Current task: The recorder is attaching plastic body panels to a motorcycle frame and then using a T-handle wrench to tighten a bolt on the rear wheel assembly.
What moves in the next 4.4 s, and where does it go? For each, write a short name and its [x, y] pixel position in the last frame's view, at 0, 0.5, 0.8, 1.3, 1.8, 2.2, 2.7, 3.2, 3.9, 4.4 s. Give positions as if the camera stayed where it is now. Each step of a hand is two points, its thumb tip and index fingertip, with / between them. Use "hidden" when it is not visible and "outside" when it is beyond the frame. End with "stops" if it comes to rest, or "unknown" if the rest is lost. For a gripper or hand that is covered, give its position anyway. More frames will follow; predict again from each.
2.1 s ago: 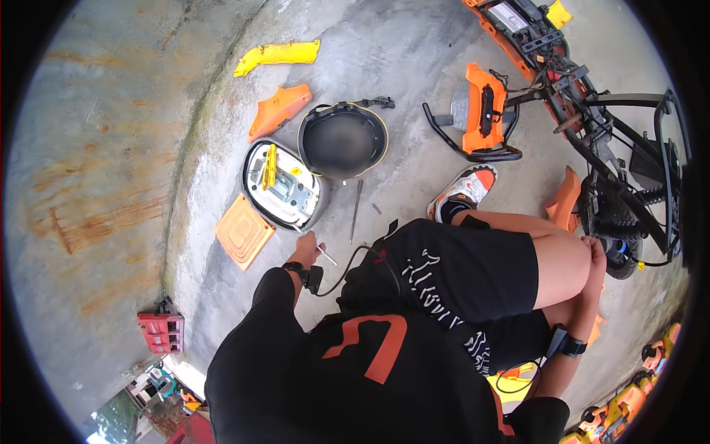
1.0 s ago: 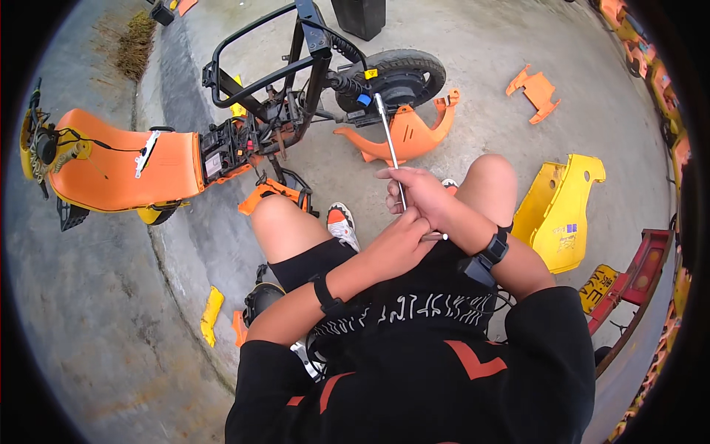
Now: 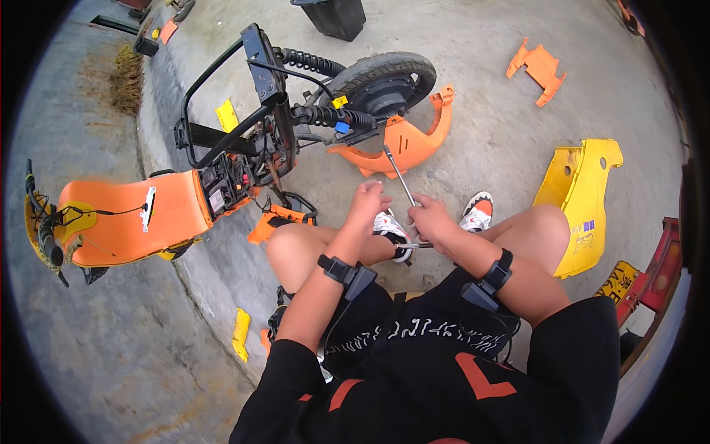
metal T-handle socket wrench: [404, 185] [418, 191] [444, 178] [444, 165] [430, 172] [439, 161] [452, 159] [460, 164] [431, 159] [430, 162]
left hand: [377, 186]/[381, 184] [393, 160]/[398, 163] [397, 143]/[403, 145] [391, 129]/[398, 131] [398, 147]/[398, 149] [393, 134]/[386, 100] [393, 139]/[379, 98] [393, 137]/[378, 98] [388, 133]/[378, 113] [388, 131]/[380, 113]
right hand: [411, 213]/[408, 196] [437, 199]/[420, 206] [484, 149]/[444, 160] [496, 161]/[460, 166] [452, 188]/[444, 198] [456, 171]/[445, 184] [468, 170]/[457, 170] [475, 176]/[463, 179] [444, 170]/[433, 173] [445, 175]/[435, 173]

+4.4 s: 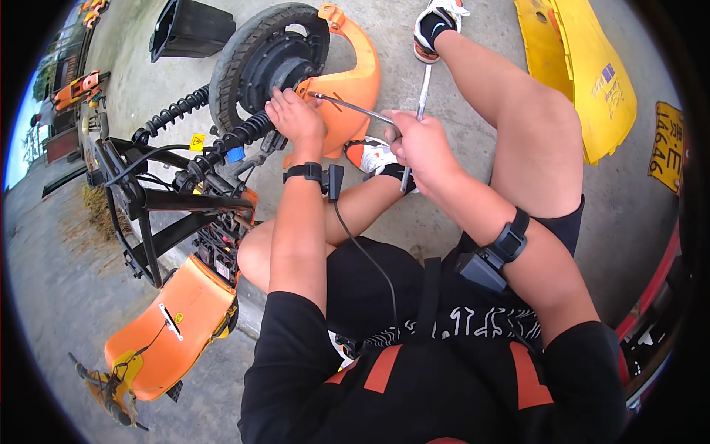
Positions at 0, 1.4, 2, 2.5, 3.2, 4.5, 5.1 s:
metal T-handle socket wrench: [364, 111] [352, 134] [351, 117] [370, 122] [358, 113] [355, 112] [343, 130]
left hand: [315, 101]/[291, 92] [301, 94]/[293, 89] [316, 101]/[303, 93] [406, 162]/[404, 171] [415, 179]/[417, 176] [411, 167]/[420, 171] [327, 168]/[361, 182]
right hand: [393, 115]/[381, 119] [383, 151]/[370, 152] [385, 148]/[377, 129] [418, 138]/[416, 97] [397, 137]/[389, 120] [389, 118]/[393, 145] [365, 158]/[384, 156]

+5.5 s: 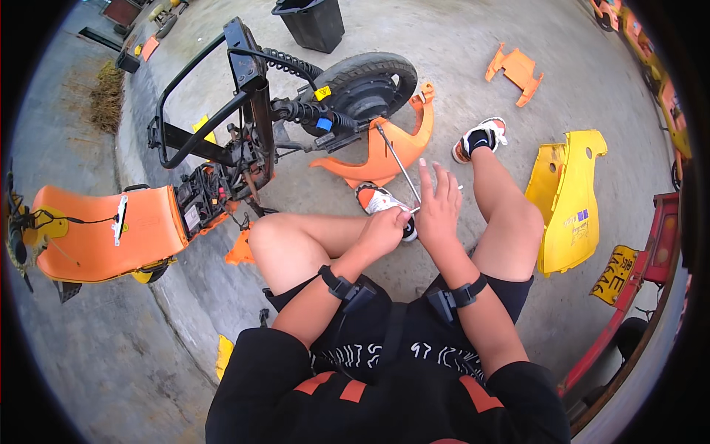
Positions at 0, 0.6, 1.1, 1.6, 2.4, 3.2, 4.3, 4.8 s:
left hand: [407, 213]/[400, 222] [398, 196]/[401, 212] [407, 208]/[412, 220] [416, 219]/[418, 221] [416, 209]/[418, 223] [403, 203]/[403, 217] [399, 215]/[387, 233] [413, 203]/[419, 218]
right hand: [425, 201]/[428, 169] [419, 191]/[419, 181] [448, 193]/[482, 170] [410, 194]/[413, 169] [427, 189]/[417, 182] [409, 192]/[410, 172] [401, 210]/[396, 194] [425, 188]/[457, 163]

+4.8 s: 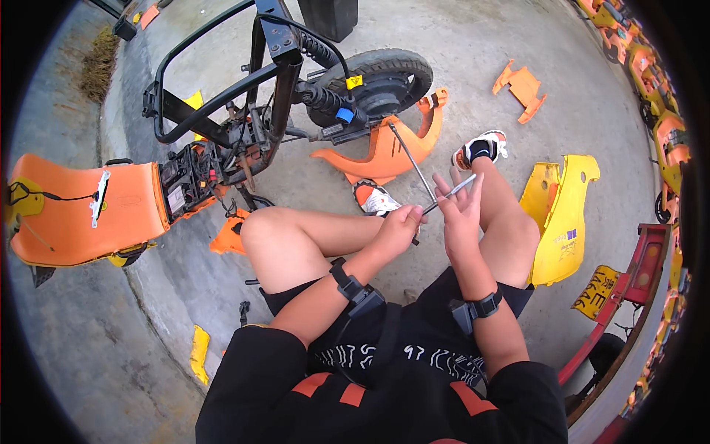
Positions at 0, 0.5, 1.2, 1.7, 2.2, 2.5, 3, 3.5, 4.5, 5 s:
left hand: [421, 207]/[423, 222] [383, 181]/[396, 204] [416, 204]/[420, 219] [388, 175]/[404, 195] [412, 204]/[415, 219] [432, 211]/[437, 215] [402, 185]/[405, 204] [414, 198]/[418, 213] [404, 199]/[402, 224] [428, 214]/[432, 225]
right hand: [440, 195]/[468, 173] [422, 195]/[422, 190] [447, 176]/[458, 162] [409, 193]/[414, 172] [457, 186]/[498, 160] [423, 171]/[420, 168] [409, 198]/[410, 173] [440, 186]/[472, 153] [426, 199]/[418, 163] [420, 174]/[424, 164]

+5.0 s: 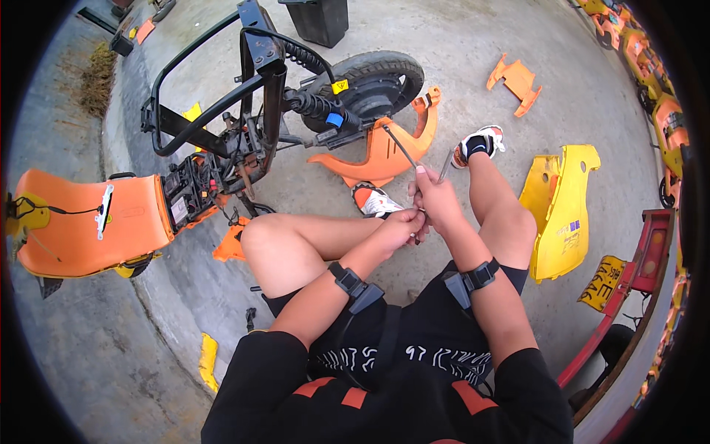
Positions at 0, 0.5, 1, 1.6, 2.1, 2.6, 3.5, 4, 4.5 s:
left hand: [424, 213]/[429, 224] [409, 208]/[411, 222] [418, 206]/[423, 213] [396, 201]/[402, 214] [423, 210]/[428, 215] [398, 194]/[400, 214] [380, 181]/[395, 213] [408, 210]/[417, 222] [394, 192]/[403, 224]
right hand: [413, 173]/[419, 163] [422, 198]/[417, 161] [401, 191]/[410, 164] [430, 180]/[434, 150] [405, 190]/[414, 169] [428, 186]/[432, 155] [426, 185]/[412, 167] [435, 188]/[450, 167] [423, 200]/[423, 198]

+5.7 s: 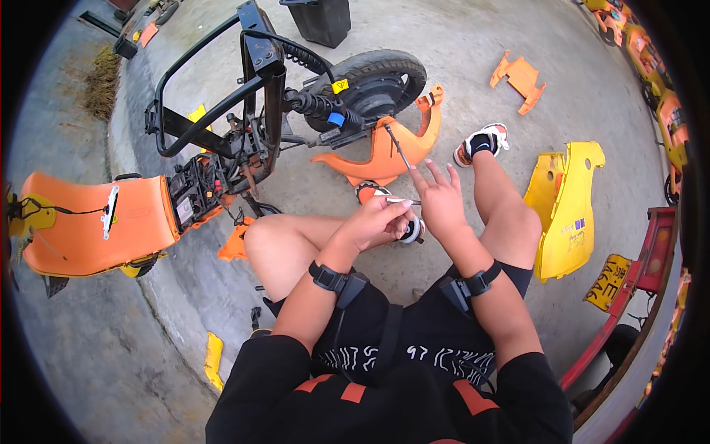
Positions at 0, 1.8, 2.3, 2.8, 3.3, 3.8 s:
left hand: [402, 191]/[409, 219] [421, 211]/[426, 218] [405, 208]/[409, 222] [418, 207]/[425, 212] [390, 188]/[402, 209] [400, 193]/[400, 194]
right hand: [425, 197]/[414, 166] [406, 194]/[406, 188] [430, 204]/[424, 186] [406, 199]/[414, 179] [415, 201]/[404, 176] [442, 176]/[440, 169]

